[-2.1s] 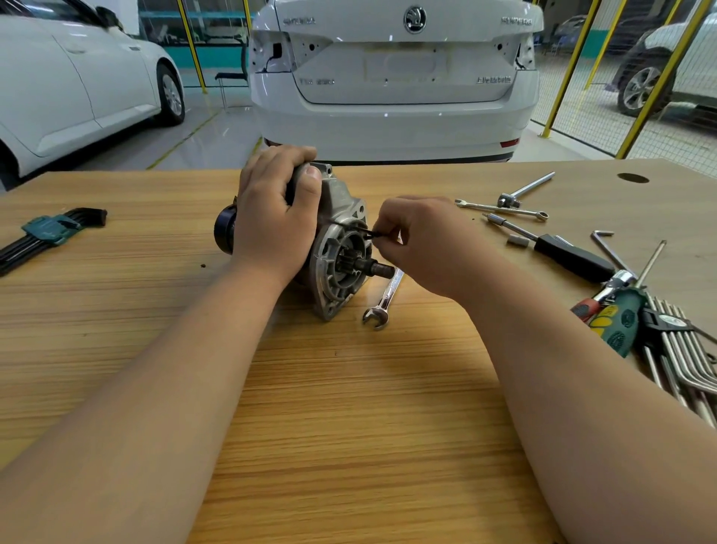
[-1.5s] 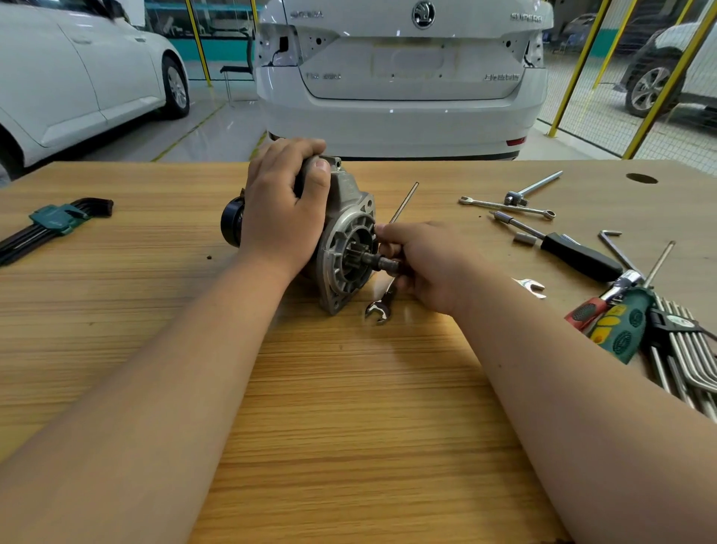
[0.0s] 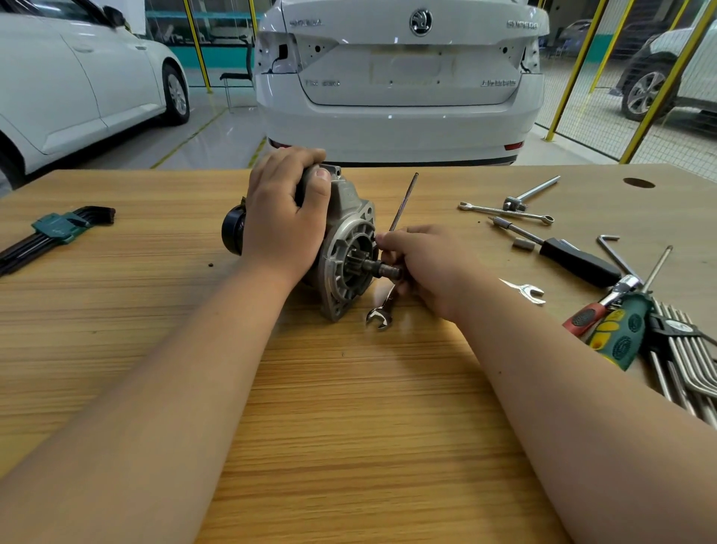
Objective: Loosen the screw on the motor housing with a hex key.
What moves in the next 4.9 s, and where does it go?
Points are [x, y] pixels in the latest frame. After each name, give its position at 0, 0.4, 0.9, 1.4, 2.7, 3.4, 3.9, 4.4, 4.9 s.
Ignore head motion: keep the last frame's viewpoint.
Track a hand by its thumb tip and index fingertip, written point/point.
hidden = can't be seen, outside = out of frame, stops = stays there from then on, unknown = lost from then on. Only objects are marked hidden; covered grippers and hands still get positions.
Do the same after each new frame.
long black L-shaped hex key: [401, 210] [403, 211] [400, 202] [350, 259] [398, 207] [406, 214] [395, 206] [384, 198] [373, 190]

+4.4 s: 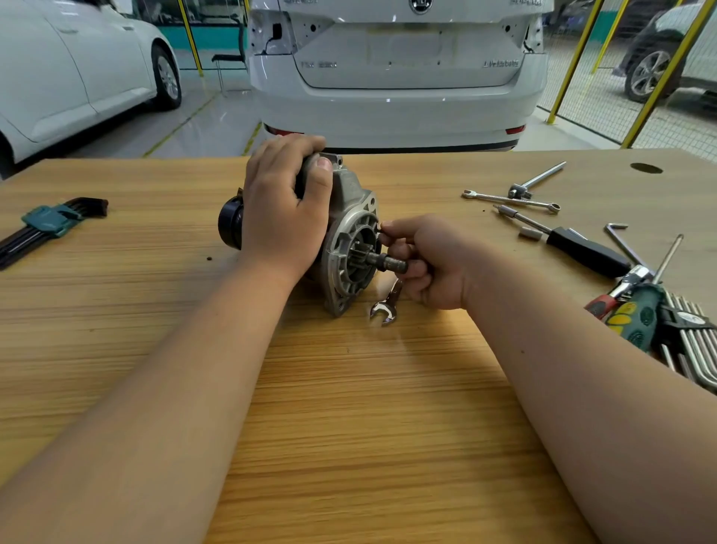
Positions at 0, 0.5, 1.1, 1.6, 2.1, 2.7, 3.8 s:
long black L-shaped hex key: [388, 188] [376, 179] [364, 207] [399, 183] [406, 209] hidden [394, 178]
right hand: [380, 231]/[383, 242] [376, 228]/[387, 238] [380, 226]/[382, 228] [380, 233]/[398, 244] [378, 235]/[380, 243] [376, 230]/[383, 238] [371, 227]/[388, 241]

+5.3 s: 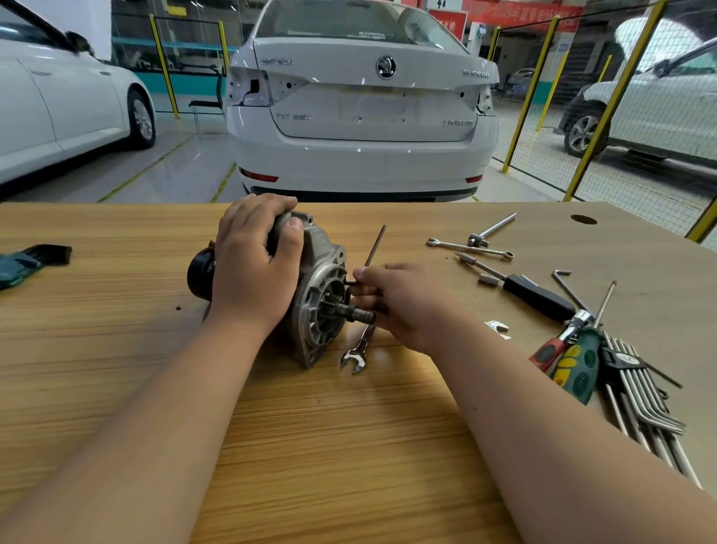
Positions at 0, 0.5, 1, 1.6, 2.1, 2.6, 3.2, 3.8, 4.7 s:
long black L-shaped hex key: [373, 251] [375, 264] [352, 281] [369, 260] [368, 239] [364, 236] [337, 239] [321, 271] [369, 236]
right hand: [350, 275]/[351, 281] [350, 276]/[348, 283] [350, 274]/[348, 294] [352, 271]/[348, 296] [348, 265]/[349, 296] [348, 270]/[350, 297] [343, 278]/[351, 275] [348, 283]/[335, 273] [367, 273]/[371, 272]

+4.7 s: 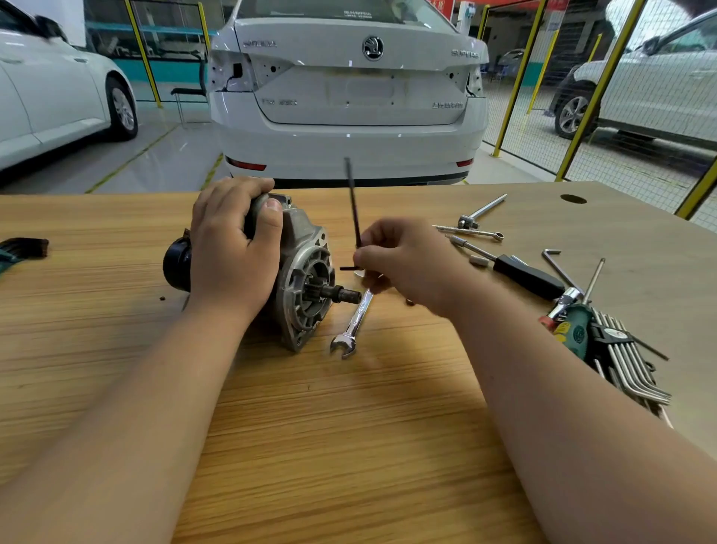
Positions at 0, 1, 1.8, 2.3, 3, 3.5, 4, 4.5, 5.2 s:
long black L-shaped hex key: [355, 218] [360, 233] [359, 249] [357, 247] [343, 219] [359, 240] [354, 246] [358, 251] [328, 217]
right hand: [354, 256]/[358, 255] [336, 260]/[337, 264] [335, 255]/[335, 270] [335, 255]/[332, 274] [344, 252]/[351, 257] [330, 261]/[336, 268] [329, 261]/[335, 270] [328, 262]/[329, 277] [327, 266]/[336, 266]

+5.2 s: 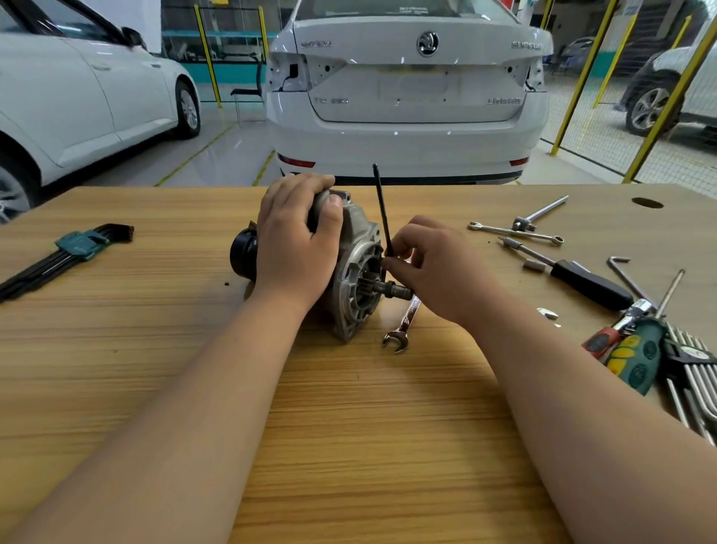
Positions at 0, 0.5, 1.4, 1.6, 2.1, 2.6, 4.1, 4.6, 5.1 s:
long black L-shaped hex key: [383, 214] [363, 260] [416, 226] [411, 234] [411, 235] [373, 227] [407, 226] [378, 214] [374, 220]
right hand: [379, 262]/[388, 262] [383, 262]/[387, 260] [394, 256]/[395, 264] [385, 256]/[386, 264] [379, 259]/[383, 270] [378, 260]/[392, 266] [379, 258]/[382, 269] [377, 256]/[386, 258] [386, 257]/[374, 239]

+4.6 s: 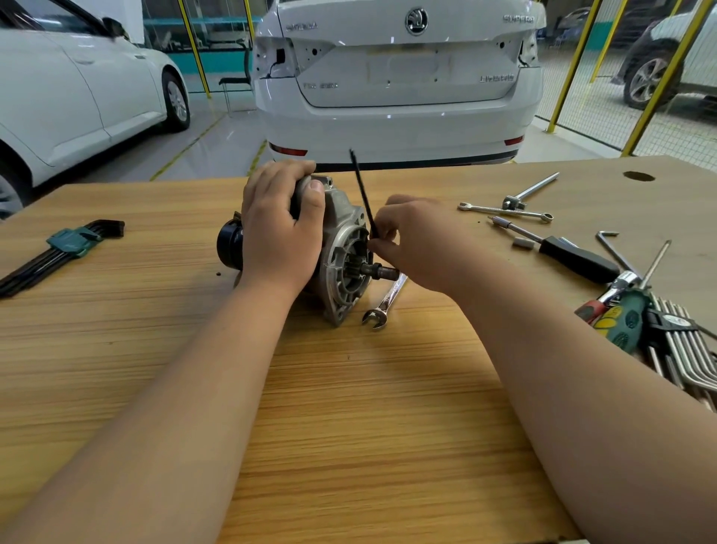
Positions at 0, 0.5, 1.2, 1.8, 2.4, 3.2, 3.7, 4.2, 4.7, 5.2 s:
long black L-shaped hex key: [364, 197] [360, 203] [354, 280] [384, 214] [405, 220] [399, 221] [393, 212] stops
left hand: [310, 181]/[311, 167] [310, 182]/[311, 167] [311, 181]/[312, 167] [314, 183]/[316, 167] [313, 183]/[316, 168] [312, 182]/[315, 167] [308, 197]/[306, 170] [308, 208]/[299, 173] stops
right hand: [365, 240]/[374, 241] [373, 240]/[361, 223] [375, 253]/[362, 250] [385, 250]/[392, 249] [370, 243]/[371, 244] [372, 243]/[370, 248] [370, 234]/[371, 263] [378, 237]/[373, 256] stops

